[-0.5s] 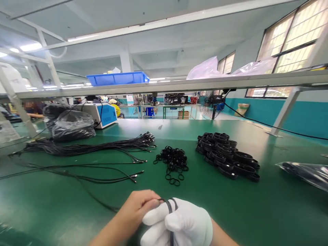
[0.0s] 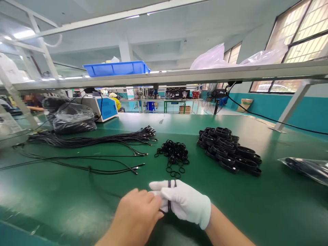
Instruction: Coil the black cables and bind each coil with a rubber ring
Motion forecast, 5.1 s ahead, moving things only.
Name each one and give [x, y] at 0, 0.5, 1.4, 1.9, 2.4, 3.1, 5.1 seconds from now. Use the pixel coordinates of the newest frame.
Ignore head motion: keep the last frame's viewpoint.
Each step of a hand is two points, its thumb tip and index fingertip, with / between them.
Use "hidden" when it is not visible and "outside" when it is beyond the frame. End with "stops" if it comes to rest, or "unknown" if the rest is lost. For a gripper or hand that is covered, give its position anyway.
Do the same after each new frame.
black cable: [169, 200] [173, 200] [161, 212] [167, 195] [154, 214] [159, 214] [177, 224]
right hand: [166, 192]/[155, 189] [178, 195]/[166, 191] [163, 224]/[151, 221] [162, 182]/[156, 177] [151, 222]/[140, 227] [156, 224]/[141, 238] unknown

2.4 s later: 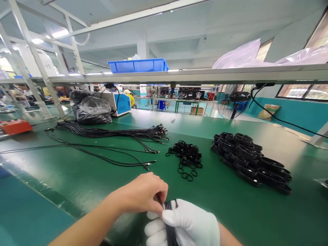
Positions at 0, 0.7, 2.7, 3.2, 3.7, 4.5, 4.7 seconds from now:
black cable: [169, 210] [174, 212] [195, 226] [175, 217] [174, 205] [171, 205] [169, 211]
left hand: [163, 210]/[161, 204] [166, 208]/[166, 206] [183, 219]/[194, 212] [166, 207]/[180, 212] [164, 200]/[176, 201] [162, 200]/[174, 199] [159, 202]/[173, 199]
right hand: [167, 218]/[154, 220] [172, 221]/[156, 231] unknown

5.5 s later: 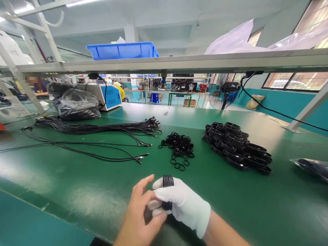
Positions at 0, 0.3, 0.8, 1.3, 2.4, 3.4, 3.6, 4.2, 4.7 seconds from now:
black cable: [168, 188] [167, 189] [161, 197] [162, 205] [164, 185] [167, 186] [164, 186] [175, 187] [171, 187]
black rubber ring: [173, 161] [173, 161] [173, 161] [173, 160] hidden [157, 188] [156, 190] [164, 190] hidden
left hand: [158, 207]/[162, 199] [164, 212]/[166, 209] [154, 193]/[159, 195] [167, 163]/[171, 162] unknown
right hand: [156, 196]/[157, 193] [157, 199]/[159, 198] [153, 224]/[152, 212] outside/[152, 222] [162, 193]/[162, 184] [160, 204]/[155, 186] [163, 208]/[158, 188] [176, 211]/[166, 183] [168, 209]/[153, 180]

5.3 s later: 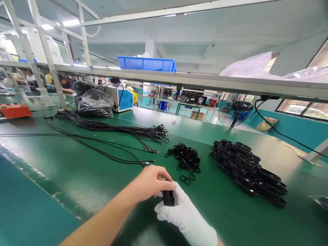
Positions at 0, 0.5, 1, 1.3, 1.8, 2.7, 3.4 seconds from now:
left hand: [174, 187]/[172, 184] [173, 181]/[167, 185] [171, 194]/[165, 197] [171, 196]/[165, 198] [164, 191]/[164, 196] [156, 190]/[165, 191] [163, 196]/[169, 181]
right hand: [157, 211]/[159, 191] [160, 209]/[160, 190] [159, 218]/[159, 195] [162, 213]/[160, 197] [163, 211]/[158, 195] [159, 220]/[154, 195] [175, 194]/[156, 205]

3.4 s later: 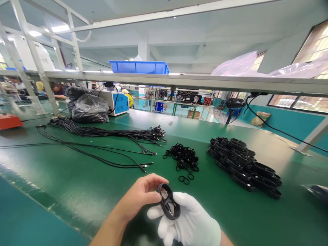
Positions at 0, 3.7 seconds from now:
left hand: [163, 198]/[168, 183] [128, 174]/[127, 171]

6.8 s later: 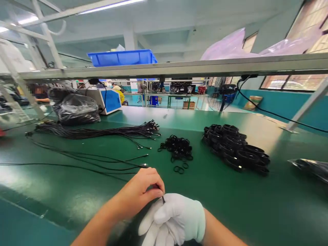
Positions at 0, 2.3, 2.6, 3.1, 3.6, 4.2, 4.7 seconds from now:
black cable: [118, 178] hidden [175, 183] [172, 196] [168, 194] [168, 191] [159, 209]

